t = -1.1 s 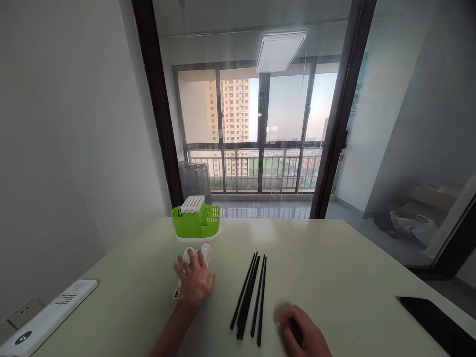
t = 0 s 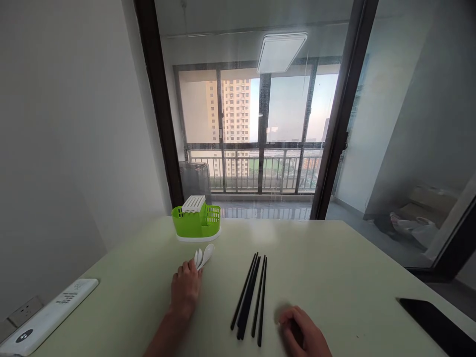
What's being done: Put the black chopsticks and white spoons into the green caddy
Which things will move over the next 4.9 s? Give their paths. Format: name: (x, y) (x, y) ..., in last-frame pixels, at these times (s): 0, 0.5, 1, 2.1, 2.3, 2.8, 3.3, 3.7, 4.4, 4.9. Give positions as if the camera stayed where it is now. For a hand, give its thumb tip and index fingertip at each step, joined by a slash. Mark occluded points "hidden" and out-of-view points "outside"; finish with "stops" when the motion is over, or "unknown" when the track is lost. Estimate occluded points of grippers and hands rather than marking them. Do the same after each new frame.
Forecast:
green utensil caddy: (197, 221) (197, 221) (197, 221) (197, 221) (197, 221) (201, 219) (233, 220) (263, 226) stops
bunch of white spoons: (199, 263) (217, 256) (285, 279) (287, 278) (285, 290) stops
left hand: (197, 269)/(194, 268) (216, 265)/(215, 261) (280, 291)/(280, 284) (292, 297)/(290, 279) (279, 268)/(274, 257) (199, 211)/(194, 202) (241, 215)/(237, 205) (273, 225)/(268, 210) (220, 248)/(214, 256) (222, 254)/(211, 261)

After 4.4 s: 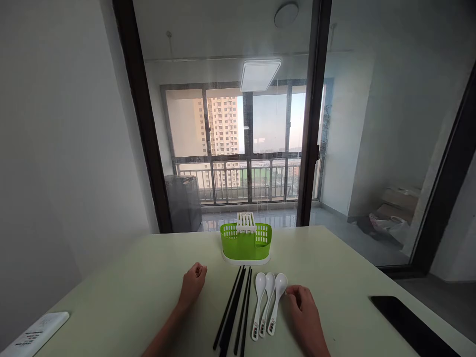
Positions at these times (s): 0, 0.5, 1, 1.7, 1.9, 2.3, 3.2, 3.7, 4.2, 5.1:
pair of black chopsticks: (228, 306) (228, 306) (228, 306) (228, 306) (228, 306) (228, 306) (226, 304) (218, 297) (218, 292) (219, 267)
left hand: (206, 266)/(199, 275) (207, 272)/(196, 281) (207, 272)/(196, 282) (213, 282)/(203, 292) (216, 289)/(207, 299) (228, 303)/(224, 301) (225, 312)/(219, 312) (218, 300)/(216, 298) (220, 296)/(214, 297) (217, 279)/(218, 278)
right hand: (290, 293)/(287, 294) (293, 295)/(289, 301) (292, 295)/(298, 309) (288, 301)/(294, 316) (285, 308)/(291, 323) (282, 315)/(287, 328) (281, 316)/(285, 331) (282, 315)/(286, 330) (281, 315)/(287, 331) (282, 315)/(283, 328)

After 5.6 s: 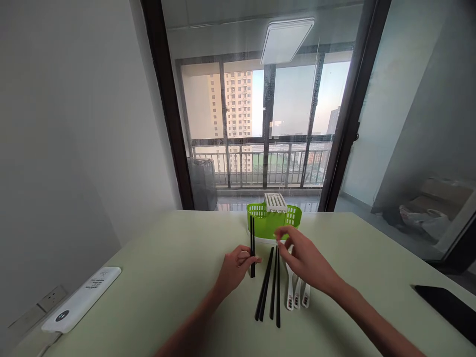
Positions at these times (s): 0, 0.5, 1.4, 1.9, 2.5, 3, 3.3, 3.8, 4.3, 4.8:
pair of black chopsticks: (252, 247) (250, 249) (256, 201) (258, 204) (260, 206) (259, 207) (241, 207) stops
pair of black chopsticks: (265, 286) (265, 286) (265, 286) (265, 286) (265, 286) (265, 286) (265, 286) (265, 294) (265, 291) (258, 293)
left hand: (257, 256)/(252, 257) (258, 259)/(254, 260) (229, 242)/(232, 250) (232, 244)/(235, 252) (236, 246)/(237, 253) (236, 247)/(238, 253) (240, 252)/(242, 259) (245, 259)/(246, 265) stops
right hand: (280, 244)/(276, 240) (253, 221)/(260, 230) (261, 183)/(263, 186) (262, 191)/(263, 197) (264, 192)/(265, 198) (265, 185)/(268, 181) (254, 220)/(252, 219) (273, 286)/(272, 291) (271, 298)/(267, 304) (262, 306)/(260, 312)

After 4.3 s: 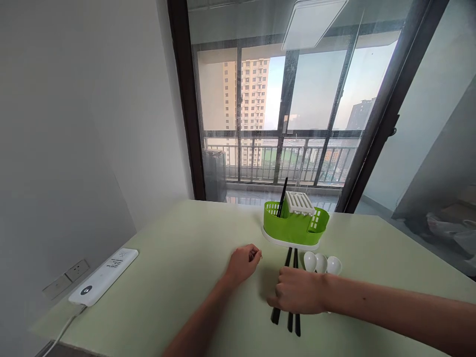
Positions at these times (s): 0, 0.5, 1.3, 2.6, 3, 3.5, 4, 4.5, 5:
pair of black chopsticks: (281, 288) (274, 288) (260, 280) (257, 255) (250, 243) (253, 237) (256, 235) stops
left hand: (260, 252)/(261, 259) (260, 252)/(260, 259) (260, 247)/(259, 259) (257, 242)/(261, 254) (250, 234)/(256, 241) (257, 236)/(261, 251) (259, 240)/(264, 251) (261, 247)/(264, 246) (264, 253)/(264, 251)
right hand: (288, 295)/(283, 301) (279, 302)/(276, 308) (263, 298)/(265, 302) (260, 269)/(259, 271) (254, 232)/(252, 225) (247, 221)/(251, 230) (255, 207)/(259, 219) (256, 207)/(259, 219) (258, 206)/(264, 215)

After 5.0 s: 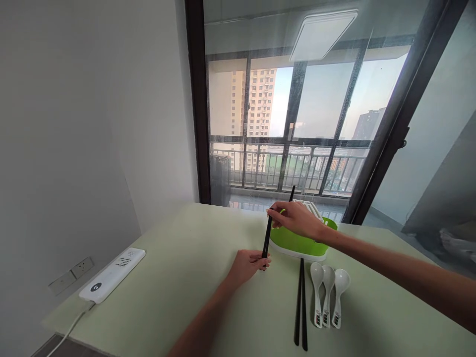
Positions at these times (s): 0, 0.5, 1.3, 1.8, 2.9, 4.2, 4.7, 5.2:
pair of black chopsticks: (267, 239) (267, 239) (261, 232) (276, 247) (275, 246) (286, 205) stops
left hand: (271, 260)/(271, 257) (271, 260)/(272, 259) (265, 246)/(268, 250) (278, 266)/(280, 265) (278, 266)/(277, 273) (257, 243)/(262, 254) stops
right hand: (268, 211)/(273, 221) (268, 212)/(273, 221) (277, 198)/(281, 202) (268, 227)/(279, 232) (271, 222)/(283, 228) (287, 191)/(290, 196) (287, 190)/(287, 186) (302, 268)/(295, 271)

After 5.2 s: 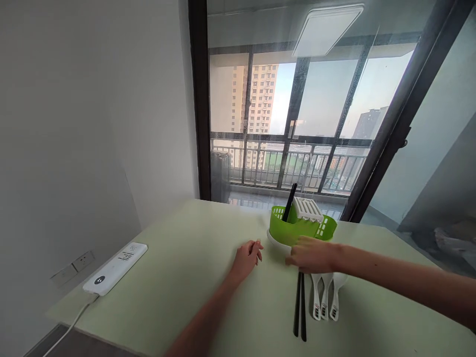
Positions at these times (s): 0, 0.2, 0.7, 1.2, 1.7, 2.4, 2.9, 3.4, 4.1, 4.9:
pair of black chopsticks: (300, 298) (300, 298) (286, 295) (276, 286) (271, 268) (275, 251) (287, 248) (288, 247) (292, 191) (290, 201)
left hand: (260, 241)/(264, 252) (260, 241)/(264, 252) (261, 241)/(264, 251) (263, 241)/(263, 251) (267, 245)/(272, 253) (277, 247)/(282, 250) (285, 265)/(287, 264) (284, 274)/(282, 275) (281, 274)/(278, 267) (280, 271)/(278, 270)
right hand: (302, 263)/(295, 266) (305, 278)/(304, 283) (294, 289)/(295, 295) (275, 280)/(280, 286) (275, 265)/(272, 269) (269, 222)/(277, 228) (291, 223)/(299, 228) (291, 223)/(300, 229) (300, 165)/(304, 169) (291, 180)/(291, 180)

